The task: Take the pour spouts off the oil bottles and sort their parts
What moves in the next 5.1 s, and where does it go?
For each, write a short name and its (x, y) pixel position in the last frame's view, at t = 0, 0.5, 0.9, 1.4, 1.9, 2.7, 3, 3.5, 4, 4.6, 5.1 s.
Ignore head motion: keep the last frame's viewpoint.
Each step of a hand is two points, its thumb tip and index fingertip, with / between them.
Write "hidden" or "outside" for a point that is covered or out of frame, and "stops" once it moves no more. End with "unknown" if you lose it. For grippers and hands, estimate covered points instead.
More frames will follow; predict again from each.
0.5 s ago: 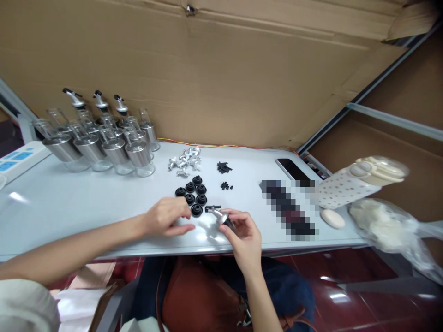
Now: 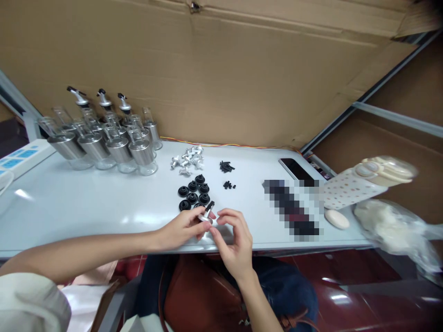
silver spout nozzle: (205, 217) (203, 226) (202, 218) (201, 214) (199, 218) stops
black spout lever: (210, 207) (208, 216) (233, 189) (233, 172) stops
small black spout cap: hidden hidden hidden hidden (206, 208) (234, 190) (235, 191) (230, 191) (228, 195) (237, 187) (234, 185)
left hand: (212, 222)/(209, 223) (213, 237)/(207, 235) (212, 229)/(209, 224) (211, 226)/(208, 220) (208, 232)/(206, 223) (210, 234)/(208, 228) stops
right hand: (215, 227)/(214, 222) (208, 219)/(200, 217) (238, 183)/(230, 183) (237, 168)/(235, 168) (209, 207)/(201, 210) (236, 189)/(232, 192) (237, 192)/(235, 193) (233, 194)/(227, 194) (234, 194)/(229, 191) (240, 189)/(237, 190) (240, 188)/(233, 186)

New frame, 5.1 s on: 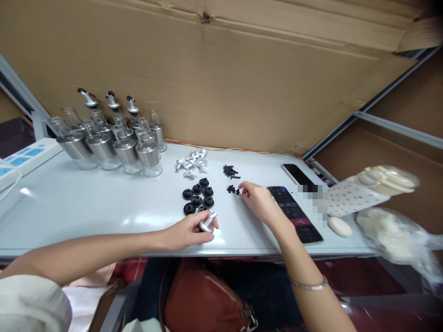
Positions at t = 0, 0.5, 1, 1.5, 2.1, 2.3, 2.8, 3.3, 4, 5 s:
silver spout nozzle: (208, 223) (208, 212) (213, 214) (209, 223) (204, 231) (202, 231) (189, 190) (190, 164) (193, 168) hidden
black rubber spout stopper: hidden (209, 223) (222, 216) (218, 223) (212, 233) (212, 234) (234, 219) (226, 209) (217, 214) (216, 212)
left hand: (219, 239)/(215, 228) (206, 214)/(209, 220) (207, 226)/(208, 211) (205, 227)/(202, 217) (201, 236)/(186, 226) (200, 234)/(184, 228) (188, 188)/(180, 200) (191, 166)/(190, 166) (195, 177)/(195, 170) (206, 210)/(211, 183)
right hand: (245, 193)/(237, 191) (208, 228)/(209, 228) (220, 216)/(222, 216) (213, 215)/(216, 223) (207, 234)/(215, 236) (208, 239)/(215, 244) (230, 224)/(233, 226) (228, 212)/(226, 206) (224, 217)/(216, 212) (215, 223)/(216, 207)

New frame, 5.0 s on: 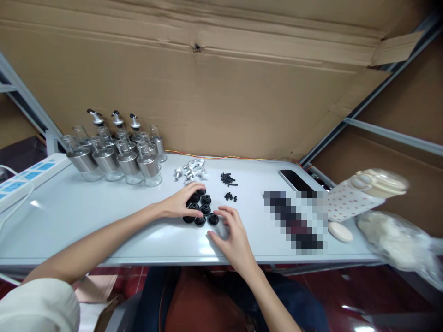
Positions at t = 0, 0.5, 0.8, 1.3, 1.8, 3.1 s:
black rubber spout stopper: (213, 219) (207, 212) (201, 220) (213, 221) stops
glass oil bottle with steel sleeve: (138, 138) (138, 138) (138, 138) (138, 138) (138, 138) (72, 82)
glass oil bottle with steel sleeve: (123, 136) (123, 136) (123, 136) (123, 136) (123, 136) (68, 84)
glass oil bottle with steel sleeve: (105, 136) (105, 136) (105, 136) (105, 136) (105, 136) (55, 103)
silver spout nozzle: (135, 123) (135, 123) (135, 123) (135, 123) (135, 123) (114, 32)
black rubber spout stopper: (136, 128) (136, 128) (136, 128) (136, 128) (136, 128) (93, 35)
black spout lever: (133, 116) (133, 116) (133, 116) (133, 116) (133, 116) (126, 10)
left hand: (203, 217)/(208, 190) (196, 182)/(204, 190) (206, 197)/(206, 194) (164, 159)/(168, 151) (111, 116)/(102, 98) (72, 56)/(48, 50)
right hand: (213, 230)/(213, 214) (191, 227)/(206, 191) (193, 223)/(202, 193) (218, 210)/(232, 190) (160, 135)/(158, 123) (103, 36)/outside

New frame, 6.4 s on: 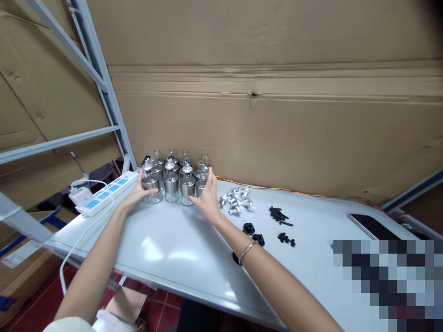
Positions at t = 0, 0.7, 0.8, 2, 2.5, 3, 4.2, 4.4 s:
glass oil bottle with steel sleeve: (188, 188) (188, 188) (188, 188) (204, 279) (268, 302) (281, 301) (293, 304) (293, 306)
silver spout nozzle: (187, 169) (187, 168) (187, 168) (216, 257) (293, 282) (303, 296) (323, 308) (326, 317)
black spout lever: (186, 162) (186, 162) (186, 162) (211, 248) (292, 276) (304, 294) (338, 315) (340, 329)
small black spout cap: hidden hidden hidden (223, 240) (306, 266) (325, 293) (355, 307) (360, 324)
left hand: (157, 187)/(147, 169) (179, 167)/(170, 158) (177, 167)/(173, 162) (199, 248)/(198, 255) (282, 320)/(276, 289) (295, 312)/(288, 305) (304, 324)/(287, 293) (301, 322)/(281, 295)
right hand: (189, 196)/(210, 168) (203, 181)/(208, 160) (198, 177)/(200, 161) (204, 263)/(208, 258) (269, 282)/(281, 285) (276, 273)/(280, 285) (320, 327)/(287, 289) outside/(288, 291)

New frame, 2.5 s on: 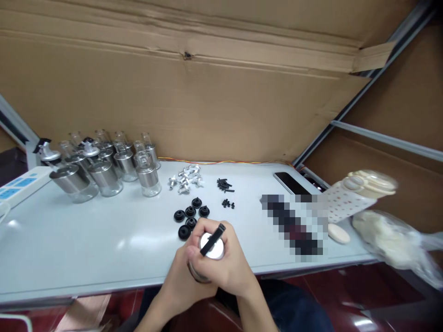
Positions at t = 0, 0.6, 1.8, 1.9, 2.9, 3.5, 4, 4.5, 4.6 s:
glass oil bottle with steel sleeve: (198, 267) (205, 264) (206, 266) (205, 268) (195, 272) (125, 178) (122, 176) (123, 173) (128, 177)
silver spout nozzle: (212, 245) (217, 254) (225, 262) (224, 270) (261, 217) hidden hidden hidden hidden
black spout lever: (213, 240) (218, 253) (233, 265) (231, 278) (254, 185) (248, 181) (244, 183) (231, 184) (230, 183)
small black spout cap: (221, 228) (232, 247) (245, 253) (245, 267) (266, 201) hidden hidden hidden hidden
left hand: (214, 274)/(211, 251) (223, 265)/(218, 261) (227, 272)/(218, 251) (225, 271)/(214, 255) (211, 277)/(200, 250) (133, 179)/(118, 172) (133, 175)/(106, 164) (154, 184)/(138, 167) (158, 184)/(144, 170)
right hand: (188, 254)/(199, 253) (193, 244)/(196, 253) (207, 288)/(199, 256) (202, 303)/(198, 259) (281, 191)/(253, 207) (250, 188)/(246, 188) (252, 184)/(247, 184) (230, 185)/(227, 187) (228, 181)/(226, 183)

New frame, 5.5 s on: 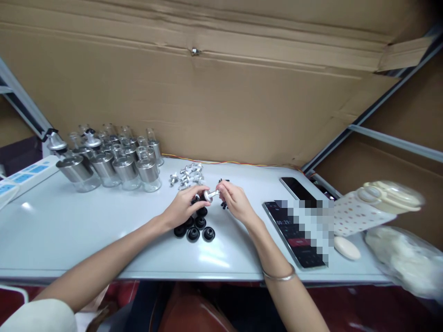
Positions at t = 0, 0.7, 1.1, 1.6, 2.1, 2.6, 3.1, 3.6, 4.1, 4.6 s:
silver spout nozzle: (210, 196) (201, 188) (201, 185) (201, 186) (201, 187) (203, 186) (176, 168) (190, 171) hidden hidden
black rubber spout stopper: (201, 196) (195, 190) (195, 187) (202, 190) (205, 187) (207, 187) (213, 175) (211, 199) (206, 203) (190, 213)
small black spout cap: (219, 192) (235, 193) (232, 198) hidden hidden hidden hidden hidden hidden hidden
left hand: (209, 201)/(211, 191) (202, 196)/(201, 183) (200, 192)/(202, 178) (203, 196)/(204, 187) (199, 192)/(202, 187) (198, 188)/(197, 187) (182, 161)/(176, 176) (193, 171)/(192, 172) (116, 149)/(103, 138) (82, 150)/(71, 150)
right hand: (217, 184)/(219, 196) (235, 189)/(234, 191) (233, 199)/(230, 202) (204, 194)/(207, 188) (208, 184)/(212, 196) (205, 177)/(212, 195) (214, 179)/(208, 175) (214, 202)/(209, 199) (210, 202)/(205, 196) (171, 184)/(166, 182)

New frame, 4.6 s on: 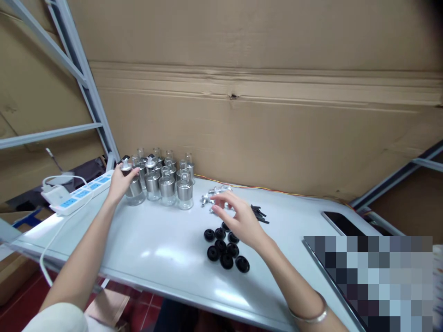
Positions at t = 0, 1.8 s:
silver and black pour spout: (127, 165) (261, 248)
left hand: (141, 169)/(133, 168) (128, 167)/(122, 162)
right hand: (213, 206)/(208, 204) (264, 240)/(264, 229)

